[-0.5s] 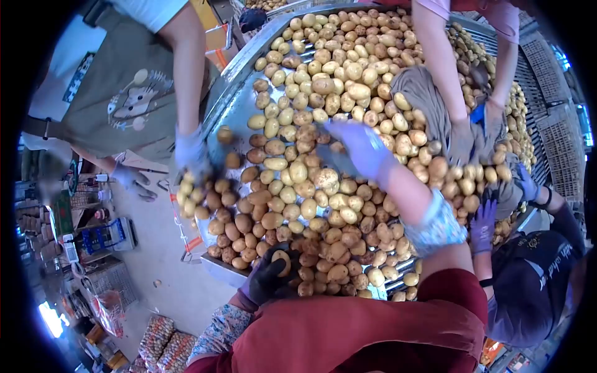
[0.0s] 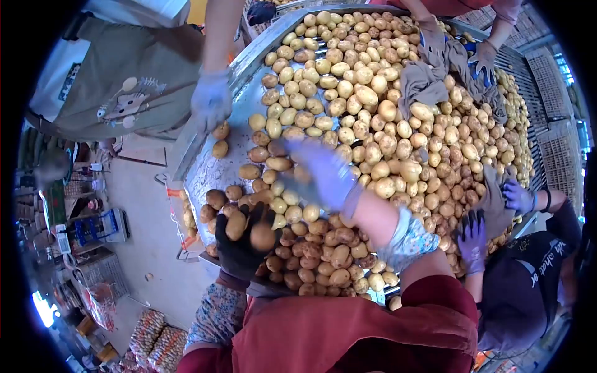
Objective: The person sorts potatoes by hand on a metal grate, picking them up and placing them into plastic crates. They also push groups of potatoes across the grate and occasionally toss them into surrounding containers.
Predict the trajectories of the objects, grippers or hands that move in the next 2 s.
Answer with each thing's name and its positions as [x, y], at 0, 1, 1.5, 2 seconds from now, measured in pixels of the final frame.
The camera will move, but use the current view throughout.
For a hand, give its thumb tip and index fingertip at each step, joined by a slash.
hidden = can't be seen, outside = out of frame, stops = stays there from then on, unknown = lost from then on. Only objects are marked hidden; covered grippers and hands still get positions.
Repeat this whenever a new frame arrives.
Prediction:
handful of potatoes: [249, 230] outside hidden hidden
left hand: [277, 238]/[269, 217] outside [190, 295]/[198, 288] [183, 168]/[187, 154]
right hand: [292, 161]/[292, 138] outside/[305, 364] [371, 348]/[376, 341] [212, 252]/[213, 251]

